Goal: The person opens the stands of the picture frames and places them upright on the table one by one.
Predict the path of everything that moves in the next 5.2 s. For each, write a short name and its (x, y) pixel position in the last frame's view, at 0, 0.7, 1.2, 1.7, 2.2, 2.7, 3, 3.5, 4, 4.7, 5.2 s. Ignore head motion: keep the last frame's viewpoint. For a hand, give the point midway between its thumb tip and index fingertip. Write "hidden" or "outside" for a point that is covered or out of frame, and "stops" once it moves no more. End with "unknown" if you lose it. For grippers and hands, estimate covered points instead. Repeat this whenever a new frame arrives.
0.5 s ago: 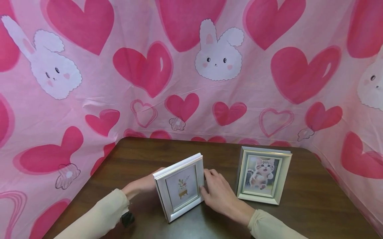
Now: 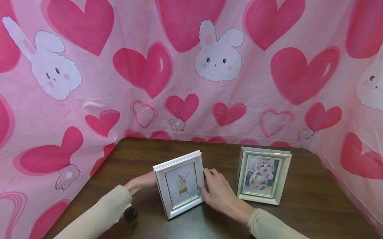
white picture frame with plant print: (181, 185) (181, 183) (182, 182) (181, 182) (181, 182) (182, 182) (182, 181) (182, 180) (183, 178) (184, 175) (185, 173)
left hand: (175, 177) (176, 174) (176, 172) (164, 172) (147, 174) (161, 187) (162, 185) (163, 184) (164, 180) (167, 174) (168, 170)

